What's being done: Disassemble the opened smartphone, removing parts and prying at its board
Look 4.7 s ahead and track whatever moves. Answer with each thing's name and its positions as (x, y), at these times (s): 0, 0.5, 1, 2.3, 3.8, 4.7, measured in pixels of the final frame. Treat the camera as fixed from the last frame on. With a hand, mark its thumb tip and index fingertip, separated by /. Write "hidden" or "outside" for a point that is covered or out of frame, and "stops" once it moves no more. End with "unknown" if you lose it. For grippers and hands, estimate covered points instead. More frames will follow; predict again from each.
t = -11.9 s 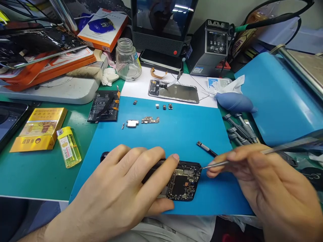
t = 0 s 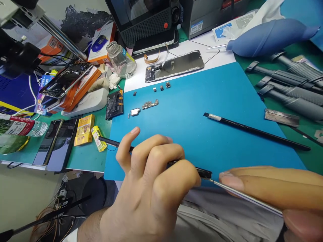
opened black smartphone with exposed board: (154, 159) (155, 152) (155, 150) (173, 172) (181, 177) (175, 166)
metal tweezers: hidden hidden (256, 151) (262, 115) (267, 111) (273, 120)
left hand: (169, 166)/(191, 179) (173, 160)/(198, 164) (178, 158)/(197, 156) (218, 229)/(211, 140) outside/(219, 146) (222, 209)/(215, 129)

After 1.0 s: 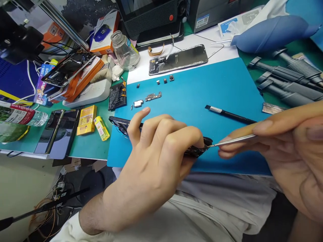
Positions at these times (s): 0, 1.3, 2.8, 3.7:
opened black smartphone with exposed board: (159, 137) (177, 156) (184, 159) (178, 151)
metal tweezers: (255, 136) (262, 107) (267, 99) (272, 108)
left hand: (180, 145)/(201, 140) (217, 202)/(215, 125) (225, 220)/(222, 129) (221, 186)/(219, 115)
right hand: (293, 122)/(247, 124) outside/(260, 90) (256, 92)/(243, 106) (268, 92)/(252, 108)

